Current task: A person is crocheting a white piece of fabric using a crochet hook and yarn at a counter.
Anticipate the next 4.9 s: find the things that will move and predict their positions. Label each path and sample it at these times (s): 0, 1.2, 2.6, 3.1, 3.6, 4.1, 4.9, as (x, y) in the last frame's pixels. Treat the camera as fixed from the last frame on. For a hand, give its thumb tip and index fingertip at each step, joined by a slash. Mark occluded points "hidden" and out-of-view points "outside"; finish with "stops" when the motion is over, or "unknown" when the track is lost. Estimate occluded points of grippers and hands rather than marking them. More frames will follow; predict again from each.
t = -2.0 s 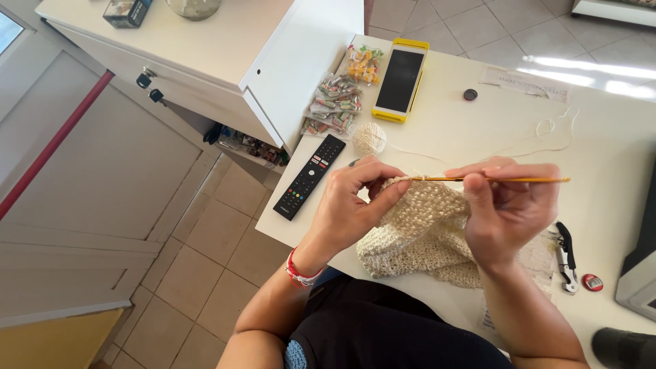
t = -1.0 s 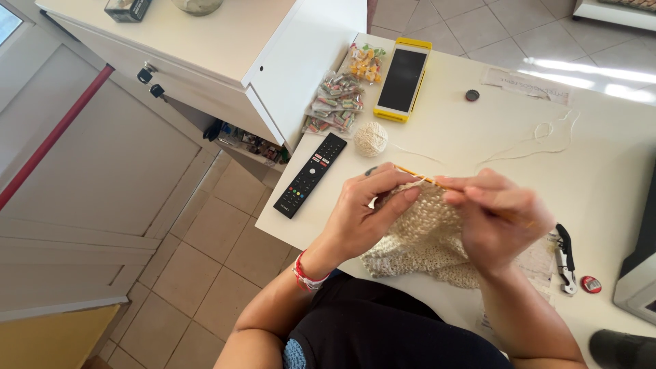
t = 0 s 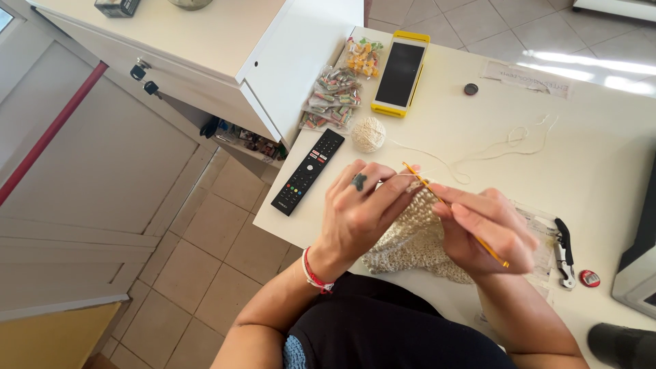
gold crochet hook: (455, 214) (477, 164) (491, 172) (443, 208) (495, 167) (481, 161) (472, 216)
cream crocheted fabric: (416, 234) (423, 228) (424, 226) (412, 228) (430, 236) (426, 228) (415, 231)
left hand: (415, 182)/(411, 178) (403, 185)/(406, 188) (405, 187)/(413, 181) (408, 168)/(406, 158) (421, 209)/(430, 205) (411, 189)/(415, 180) (404, 184)/(399, 181)
right hand: (445, 202)/(457, 210) (480, 154)/(492, 162) (492, 167)/(504, 174) (435, 200)/(444, 204) (501, 169)/(501, 162) (490, 153)/(498, 161) (464, 209)/(475, 207)

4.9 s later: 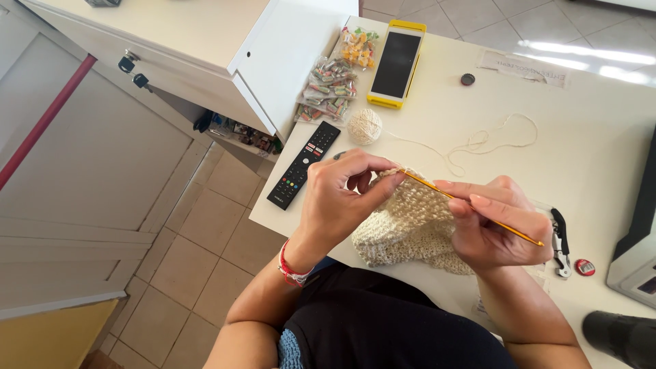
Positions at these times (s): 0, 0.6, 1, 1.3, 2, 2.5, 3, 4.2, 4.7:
gold crochet hook: (469, 207) (448, 185) (445, 154) (419, 155) (439, 166) (421, 159) (421, 168) (426, 165) (446, 162)
cream crocheted fabric: (412, 223) (406, 221) (403, 217) (402, 217) (412, 227) (412, 220) (414, 221) (422, 226) (427, 225)
left hand: (401, 176)/(396, 173) (374, 170)/(389, 158) (366, 161)/(382, 161) (369, 162)/(385, 161) (394, 208)/(387, 156) (396, 183)/(389, 179) (387, 179)/(383, 177) (400, 199)/(390, 200) (405, 182)/(404, 192)
right hand: (462, 200)/(473, 198) (433, 177)/(449, 177) (434, 143)/(452, 146) (415, 149)/(424, 149) (427, 174)/(428, 167) (415, 159)/(419, 157) (415, 171)/(418, 165) (421, 171)/(424, 163) (442, 163)/(447, 159)

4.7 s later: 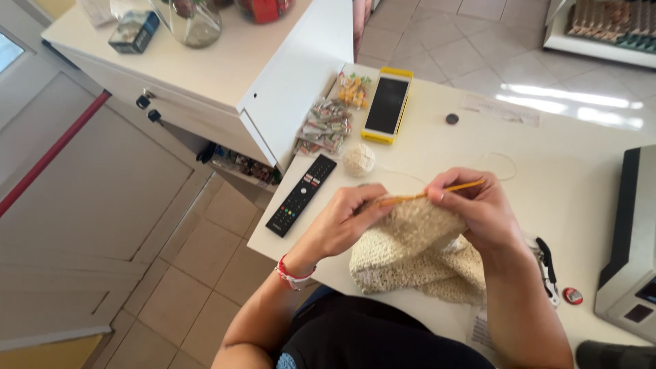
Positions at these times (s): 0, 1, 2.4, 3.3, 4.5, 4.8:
gold crochet hook: (432, 193) (475, 201) (439, 214) (488, 186) (483, 218) (440, 222)
cream crocheted fabric: (415, 251) (417, 244) (413, 254) (434, 258) (417, 246) (414, 253)
left hand: (393, 210)/(393, 219) (395, 196)/(401, 189) (409, 207)/(418, 187) (423, 233)/(438, 234) (400, 202)/(406, 197) (410, 209)/(411, 200)
right hand: (428, 194)/(432, 190) (466, 195)/(474, 196) (432, 218)/(443, 220) (500, 179)/(496, 172) (477, 219)/(489, 216) (427, 215)/(434, 220)

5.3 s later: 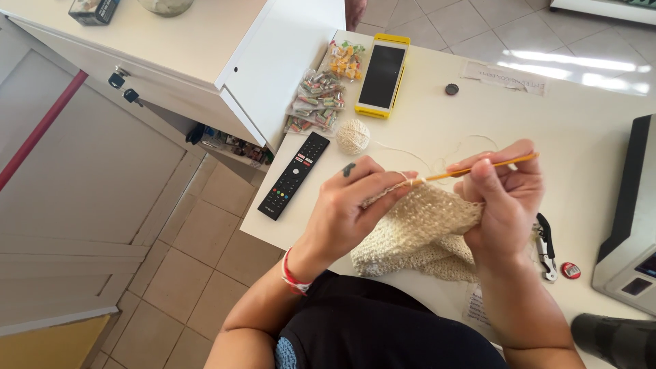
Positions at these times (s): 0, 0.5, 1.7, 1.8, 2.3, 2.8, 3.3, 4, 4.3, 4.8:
gold crochet hook: (474, 169) (450, 203) (496, 189) (494, 197) (455, 196) (479, 207) (470, 217) (451, 188) (486, 167) (460, 210)
left hand: (405, 191)/(412, 174) (410, 196)/(416, 179) (412, 195)/(402, 193) (412, 194)/(401, 193) (408, 187)/(404, 178) (401, 177)/(396, 173) (397, 179)/(397, 168) (413, 192)/(411, 180) (407, 194)/(408, 184) (403, 174)/(399, 162)
right hand: (484, 163)/(493, 171) (440, 202)/(448, 206) (498, 184)/(515, 184) (490, 193)/(506, 193) (447, 197)/(468, 199) (471, 206)/(489, 205) (464, 216)/(480, 217) (445, 188)/(463, 190) (499, 166)/(503, 164) (459, 204)/(457, 208)

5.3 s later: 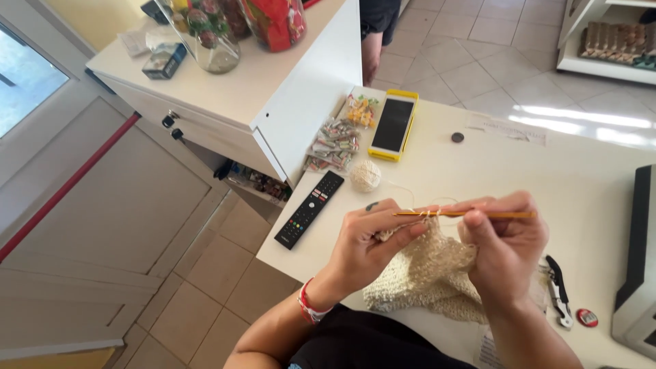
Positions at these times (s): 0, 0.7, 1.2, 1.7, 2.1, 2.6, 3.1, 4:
gold crochet hook: (464, 214) (487, 197) (451, 203) (395, 178) (410, 188) (426, 199) (418, 160) (402, 181)
cream crocheted fabric: (426, 273) (434, 268) (415, 264) (389, 251) (389, 248) (367, 238) (371, 229) (370, 215)
left hand: (422, 231)/(429, 213) (419, 235)/(425, 245) (407, 222)/(408, 210) (349, 186)/(355, 182) (359, 194)/(366, 192) (372, 187)/(376, 194) (364, 181)/(365, 179) (364, 163)/(366, 163)
right hand: (470, 213)/(482, 219) (501, 186)/(498, 186) (460, 194)/(468, 210) (428, 252)/(431, 256) (417, 229)/(415, 195) (407, 199)/(401, 191) (399, 161)/(411, 159) (386, 167)/(395, 170)

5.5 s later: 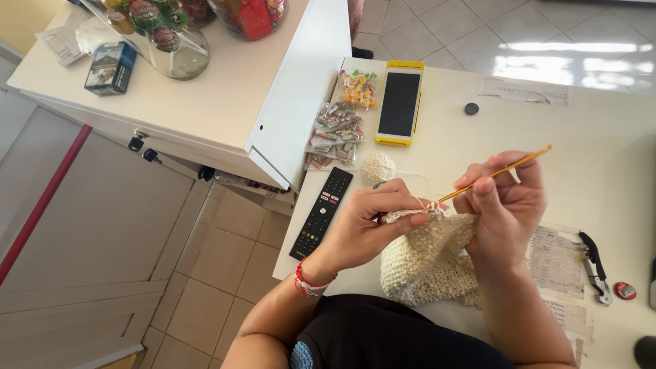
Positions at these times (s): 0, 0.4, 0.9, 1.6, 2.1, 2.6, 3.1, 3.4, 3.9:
gold crochet hook: (487, 178) (484, 168) (484, 200) (495, 178) (436, 205) (492, 169) (478, 173) (480, 207) (457, 190)
cream crocheted fabric: (428, 258) (428, 256) (424, 253) (428, 255) (413, 268) (435, 256) (423, 246) stops
left hand: (424, 220)/(435, 206) (416, 214)/(426, 212) (402, 191)/(407, 188) (405, 201)/(413, 196) (412, 195)/(410, 181) (424, 215)/(433, 212) (397, 190)/(402, 191) (399, 188)/(403, 185) (417, 197)/(418, 188)
right hand: (484, 179)/(491, 166) (486, 161)/(494, 152) (464, 197)/(481, 198) (490, 172)/(500, 175) (428, 206)/(445, 215) (497, 164)/(507, 149) (479, 165)/(492, 173) (465, 204)/(479, 201) (446, 196)/(471, 201)

